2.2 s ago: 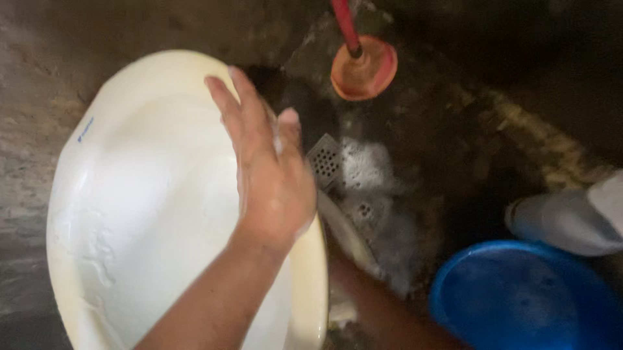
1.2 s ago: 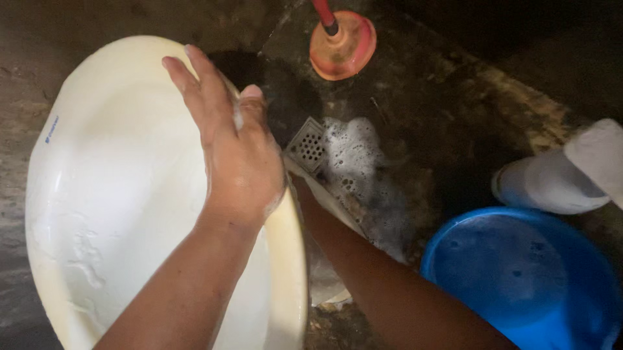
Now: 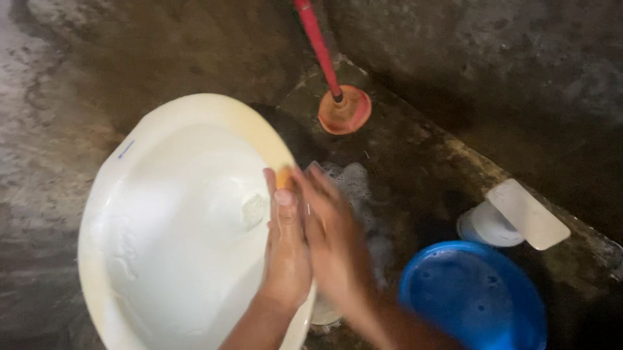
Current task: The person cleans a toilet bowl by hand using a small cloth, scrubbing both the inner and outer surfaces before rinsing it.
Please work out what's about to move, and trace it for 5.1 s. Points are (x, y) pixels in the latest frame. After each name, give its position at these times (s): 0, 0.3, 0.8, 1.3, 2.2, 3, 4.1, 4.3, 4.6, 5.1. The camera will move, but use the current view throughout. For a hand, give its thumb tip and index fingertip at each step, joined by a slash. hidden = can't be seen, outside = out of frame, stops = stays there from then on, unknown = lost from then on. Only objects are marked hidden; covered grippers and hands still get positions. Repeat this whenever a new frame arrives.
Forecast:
small orange cloth: (284, 178) (229, 97) (274, 160) (201, 100) (156, 141) (107, 233) (100, 284) (183, 308) (199, 304) (205, 334)
left hand: (287, 190)/(275, 166) (340, 212)/(289, 174) (217, 304)/(162, 282) (138, 269)/(106, 268) (117, 268)/(102, 257) (68, 280)/(113, 245) (19, 275)/(92, 250) (78, 261)/(117, 248) (109, 265)/(122, 258) (128, 286)/(124, 282)
right hand: (306, 207)/(300, 175) (235, 105)/(234, 79) (287, 181)/(264, 147) (195, 91)/(224, 91) (153, 139)/(153, 127) (115, 274)/(84, 260) (132, 306)/(104, 273) (169, 328)/(194, 295) (180, 316)/(205, 291) (179, 346)/(214, 322)

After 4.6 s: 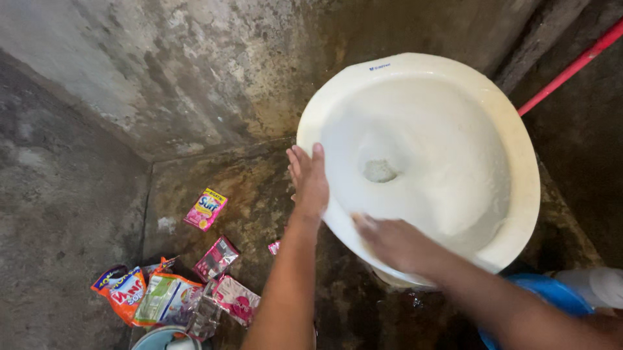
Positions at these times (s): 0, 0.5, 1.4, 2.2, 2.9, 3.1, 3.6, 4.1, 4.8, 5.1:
small orange cloth: (362, 221) (398, 243) (447, 227) (453, 236) (327, 136) (327, 133) (376, 157) (430, 184) (472, 214) (423, 209)
left hand: (318, 147)/(294, 148) (322, 172)/(293, 167) (333, 190)/(297, 168) (338, 174)/(299, 150) (317, 164)/(293, 144) (311, 157)/(287, 136) (308, 161)/(286, 139) (310, 160)/(286, 139) (311, 160)/(288, 141) (312, 158)/(290, 136)
right hand: (359, 220)/(355, 214) (387, 239)/(393, 239) (444, 228)/(455, 229) (449, 241)/(456, 236) (334, 125)/(334, 135) (328, 123)/(340, 126) (335, 179)/(343, 168) (388, 211)/(411, 185) (471, 222)/(469, 208) (381, 241)/(390, 248)

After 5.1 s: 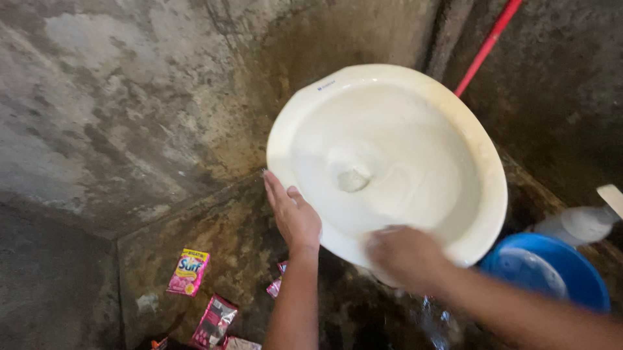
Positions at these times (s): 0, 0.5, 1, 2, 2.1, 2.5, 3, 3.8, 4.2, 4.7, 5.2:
small orange cloth: (410, 208) (340, 220) (316, 135) (315, 170) (326, 160) (318, 168) (392, 152) (404, 178) (383, 147) (370, 224) (453, 187)
left hand: (292, 187)/(264, 171) (291, 175)/(262, 158) (301, 176)/(259, 154) (299, 176)/(259, 152) (299, 178)/(259, 153) (299, 176)/(259, 150) stops
right hand: (380, 249)/(391, 254) (339, 225)/(335, 225) (323, 127)/(327, 122) (318, 161)/(324, 159) (332, 144)/(337, 142) (318, 175)/(324, 170) (407, 155)/(390, 153) (439, 185)/(413, 176) (400, 161)/(387, 150) (367, 246)/(364, 235) (457, 202)/(457, 189)

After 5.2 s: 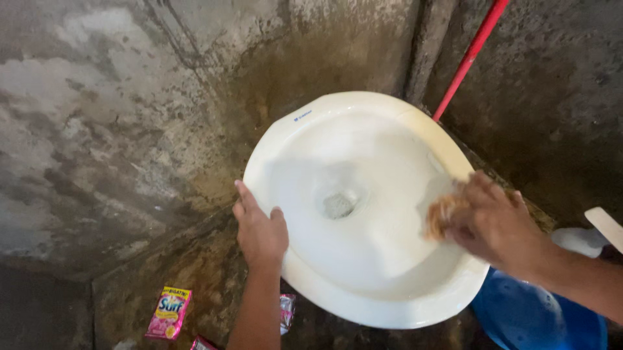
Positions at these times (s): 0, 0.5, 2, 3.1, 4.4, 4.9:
small orange cloth: (441, 218) (403, 117) (438, 243) (427, 269) (261, 221) (327, 283)
left hand: (276, 211)/(232, 184) (279, 208)/(234, 180) (283, 226)/(249, 207) (281, 225)/(254, 205) (234, 213)/(225, 206) (250, 204)/(232, 198)
right hand: (446, 234)/(445, 220) (401, 145)/(419, 91) (447, 239)/(431, 219) (417, 268)/(426, 258) (284, 264)/(256, 224) (325, 286)/(325, 253)

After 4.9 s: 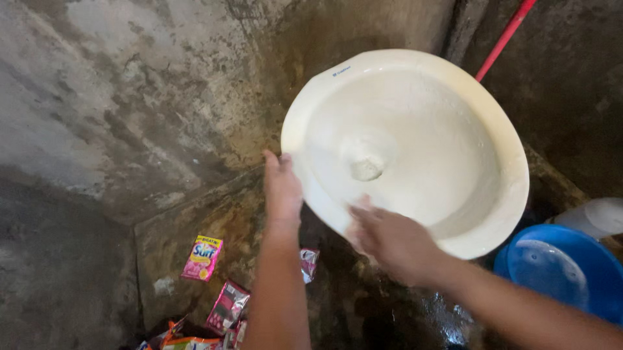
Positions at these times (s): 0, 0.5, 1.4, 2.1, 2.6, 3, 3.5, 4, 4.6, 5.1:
small orange cloth: (356, 231) (331, 164) (331, 134) (374, 217) (321, 157) (358, 220) (326, 125) (345, 199) (360, 197) (444, 130)
left hand: (285, 154)/(266, 150) (301, 151)/(279, 133) (307, 153)/(275, 123) (304, 153)/(274, 125) (305, 148)/(274, 120) (302, 151)/(273, 125) (303, 145)/(275, 119) stops
right hand: (355, 232)/(354, 205) (322, 178)/(322, 162) (326, 134)/(343, 125) (376, 232)/(359, 221) (320, 162)/(328, 151) (357, 227)/(346, 210) (317, 127)/(336, 116) (350, 222)/(344, 212) (357, 216)/(355, 208) (449, 183)/(449, 173)

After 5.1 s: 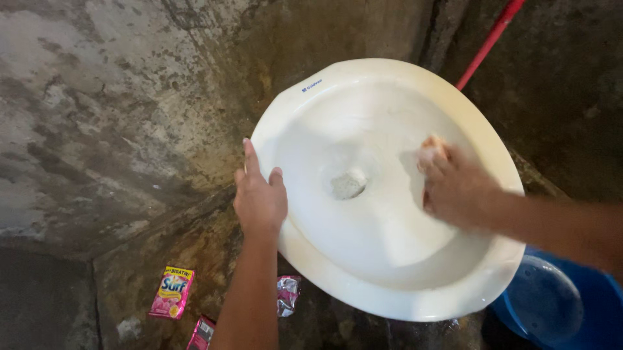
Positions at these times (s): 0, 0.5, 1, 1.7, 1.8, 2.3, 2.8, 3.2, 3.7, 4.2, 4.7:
small orange cloth: (431, 152) (446, 279) (426, 80) (263, 121) (285, 96) (459, 126) (417, 229) (349, 234) (312, 244) (295, 160) (305, 167)
left hand: (277, 171)/(242, 141) (277, 170)/(240, 139) (277, 174)/(241, 143) (277, 178)/(241, 146) (277, 178)/(241, 147) (278, 174)/(243, 142) (285, 164)/(250, 134) (286, 165)/(255, 137) (262, 158)/(258, 135) (229, 138)/(240, 130) (275, 149)/(245, 127)
right hand: (438, 213)/(438, 199) (442, 281)/(441, 277) (420, 127)/(416, 65) (293, 146)/(251, 120) (309, 122)/(278, 94) (452, 143)/(457, 99) (384, 270)/(399, 257) (354, 211)/(360, 201) (302, 241)/(312, 217) (252, 175)/(312, 148) (319, 126)/(320, 147)

